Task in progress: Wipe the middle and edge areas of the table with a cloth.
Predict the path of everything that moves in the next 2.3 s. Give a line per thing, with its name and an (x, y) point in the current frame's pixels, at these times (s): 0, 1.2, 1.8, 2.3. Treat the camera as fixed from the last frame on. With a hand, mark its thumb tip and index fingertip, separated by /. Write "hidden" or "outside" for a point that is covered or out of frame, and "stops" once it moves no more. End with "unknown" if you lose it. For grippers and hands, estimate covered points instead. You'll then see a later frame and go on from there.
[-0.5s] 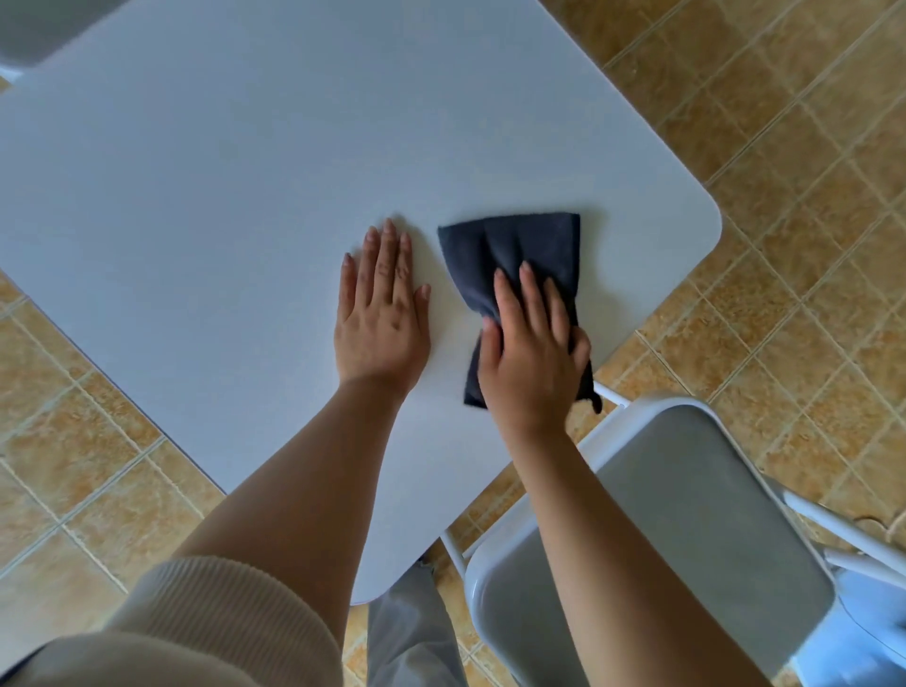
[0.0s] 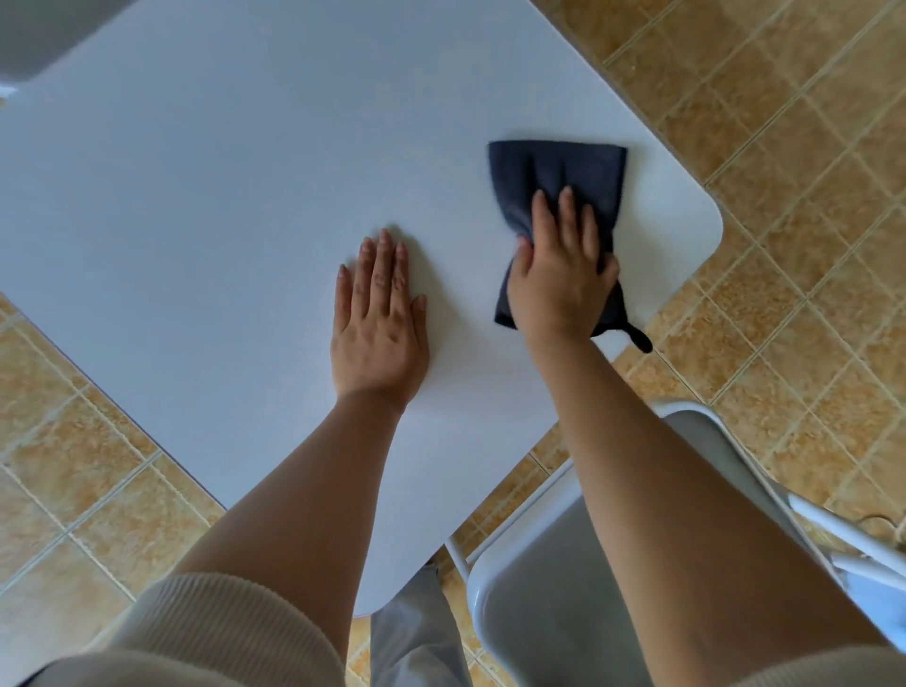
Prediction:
dark blue cloth: (561, 229) (394, 256) (360, 268) (298, 454)
left hand: (408, 294)/(385, 244) (285, 357)/(253, 314) (243, 410)/(214, 362) (267, 464)/(231, 410)
right hand: (522, 249)/(535, 208) (369, 293)/(363, 254) (323, 298)/(325, 257) (319, 473)/(325, 417)

